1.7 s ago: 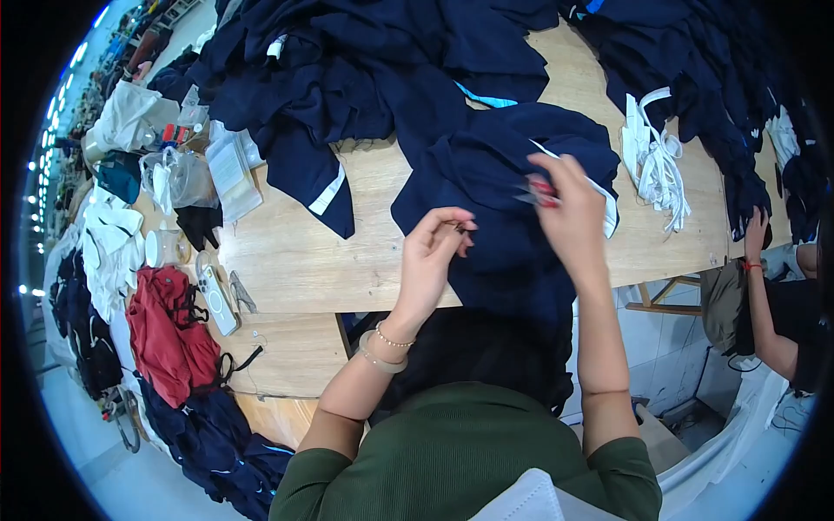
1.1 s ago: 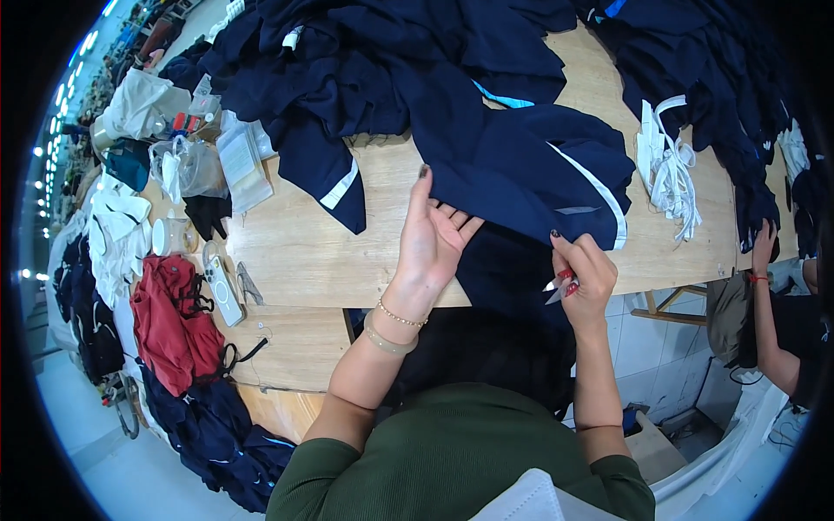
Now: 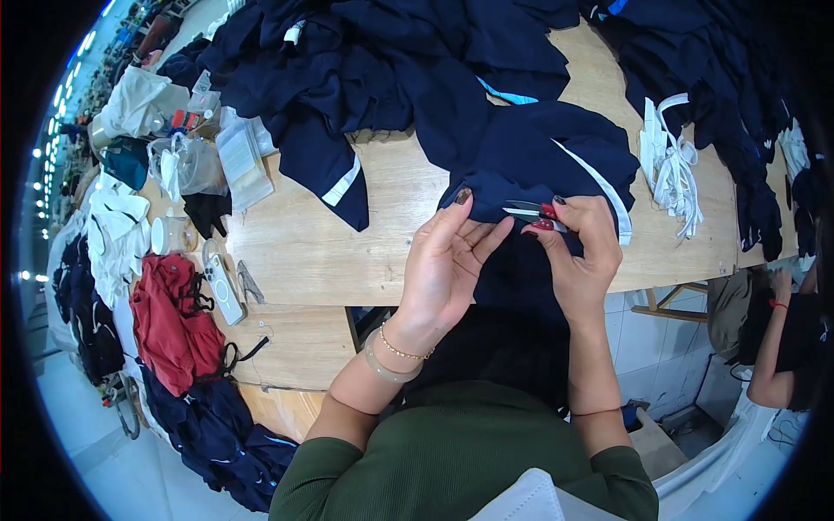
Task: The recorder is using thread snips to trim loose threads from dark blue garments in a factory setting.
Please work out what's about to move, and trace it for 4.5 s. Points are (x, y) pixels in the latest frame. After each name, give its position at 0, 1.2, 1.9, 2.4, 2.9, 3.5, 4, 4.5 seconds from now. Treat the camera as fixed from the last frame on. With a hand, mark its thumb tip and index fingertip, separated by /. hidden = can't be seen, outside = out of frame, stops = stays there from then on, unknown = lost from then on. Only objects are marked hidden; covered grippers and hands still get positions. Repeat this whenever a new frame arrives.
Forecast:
red-handled thread snips: (540, 215) (568, 210) (546, 218) (528, 225) stops
right hand: (531, 225)/(555, 212) (569, 216)/(548, 220) unknown

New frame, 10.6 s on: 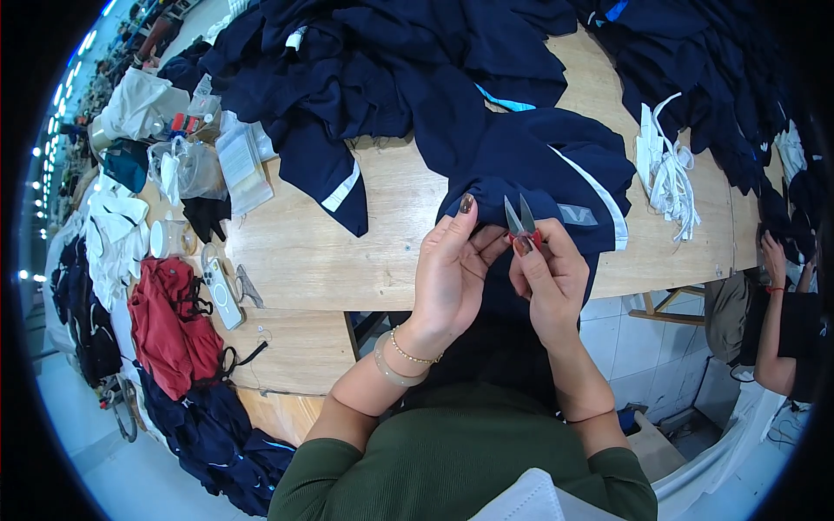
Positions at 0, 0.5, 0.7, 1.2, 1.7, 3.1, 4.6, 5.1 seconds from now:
red-handled thread snips: (524, 229) (574, 205) (559, 211) (535, 210) (557, 223) (604, 247) (565, 205) (643, 205)
navy pants with white stripes: (534, 178) (530, 178) (529, 178) (529, 176) (538, 161) (547, 181) (539, 178) (531, 204)
left hand: (460, 201)/(486, 209) (457, 207)/(486, 200) (461, 209)/(486, 199) (463, 209)/(489, 197) (457, 196)/(510, 183) (500, 201)/(521, 204) (498, 206)/(520, 206) (450, 172)/(460, 158)
right hand: (524, 243)/(512, 242) (568, 210)/(566, 191) (554, 215)/(567, 195) (534, 218)/(545, 195) (523, 211)/(541, 178) (548, 225)/(535, 215) (555, 216)/(572, 197) (630, 187)/(631, 196)

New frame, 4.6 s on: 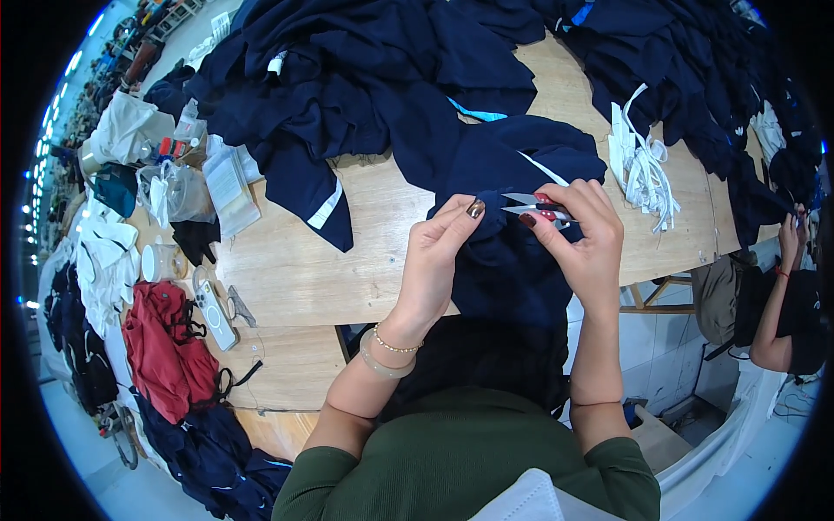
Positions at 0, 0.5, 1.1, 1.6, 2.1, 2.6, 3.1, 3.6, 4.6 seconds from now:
red-handled thread snips: (538, 206) (616, 199) (622, 240) (629, 186) (569, 147) (543, 78) hidden (731, 111) (634, 226)
navy pants with white stripes: (512, 182) (507, 208) (507, 208) (496, 203) (463, 194) (434, 175) hidden (536, 146) (503, 186)
left hand: (475, 212)/(496, 211) (428, 183)/(437, 169) (353, 210)/(350, 190) (322, 180)/(324, 168) (265, 139)/(272, 131) (202, 134)/(205, 121) unknown
right hand: (530, 217)/(545, 198) (602, 184)/(604, 192) (601, 229)/(604, 236) (617, 177)/(612, 185) (546, 130)/(551, 152) (515, 74)/(536, 85) unknown

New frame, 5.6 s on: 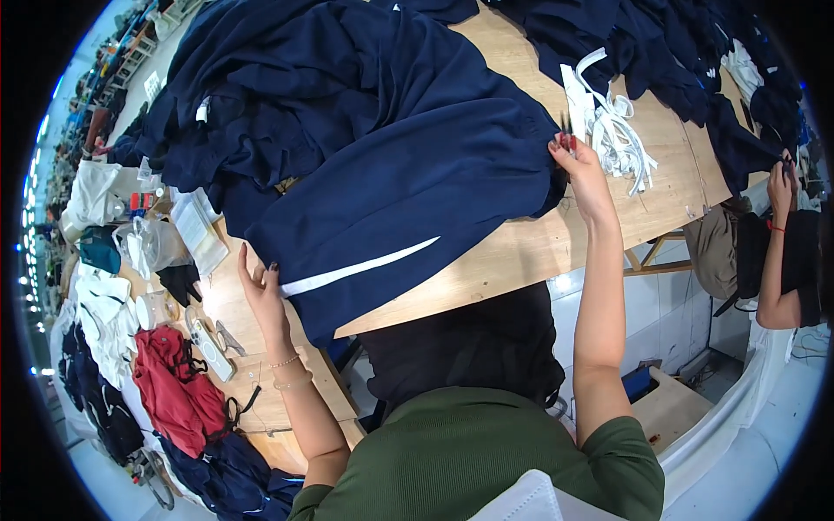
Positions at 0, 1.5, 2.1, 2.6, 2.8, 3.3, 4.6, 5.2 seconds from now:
red-handled thread snips: (567, 137) (565, 162) (555, 164) (591, 164) (581, 160) (572, 163) (462, 196) (471, 176)
navy pants with white stripes: (417, 176) (394, 182) (383, 182) (422, 179) (409, 178) (398, 178) (380, 190) (401, 199)
left hand: (274, 269)/(247, 245) (505, 200)/(500, 176) (449, 176)/(454, 179) (370, 237)/(351, 197) (416, 249)/(394, 205) (459, 218)/(455, 201) (433, 190)/(431, 193) (254, 277)/(265, 280)
right hand: (551, 144)/(546, 142) (529, 161)/(537, 125) (525, 165)/(540, 122) (569, 166)/(567, 142) (568, 161)/(565, 144) (565, 162)/(562, 145) (467, 202)/(472, 191) (475, 176)/(464, 187)

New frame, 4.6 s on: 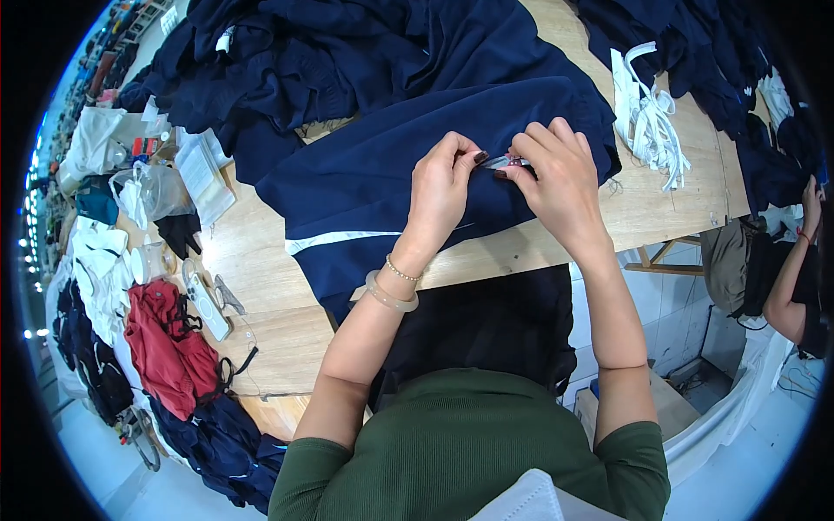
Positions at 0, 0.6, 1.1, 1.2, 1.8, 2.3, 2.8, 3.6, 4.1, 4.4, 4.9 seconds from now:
red-handled thread snips: (506, 162) (515, 142) (542, 134) (518, 154) (632, 102) (625, 177) (445, 222) (541, 192) (496, 182) stops
navy pants with white stripes: (417, 143) (429, 159) (405, 162) (413, 155) (476, 137) (490, 136) (487, 132) (486, 125) (493, 121) stops
left hand: (472, 152)/(470, 155) (261, 229)/(272, 233) (286, 208)/(292, 199) (298, 199)/(306, 192) (385, 236)/(376, 223) (371, 228)/(374, 200) (405, 239)/(394, 206) (375, 194)/(401, 189) (386, 189)/(411, 196) (390, 188)/(421, 184) (388, 191)/(427, 171)
right hand: (509, 169)/(518, 157) (521, 143)/(506, 153) (522, 147)/(513, 155) (482, 164)/(477, 167) (586, 92)/(586, 97) (609, 180)/(599, 168) (454, 203)/(446, 178) (513, 203)/(525, 175) (486, 195)/(512, 176) stops

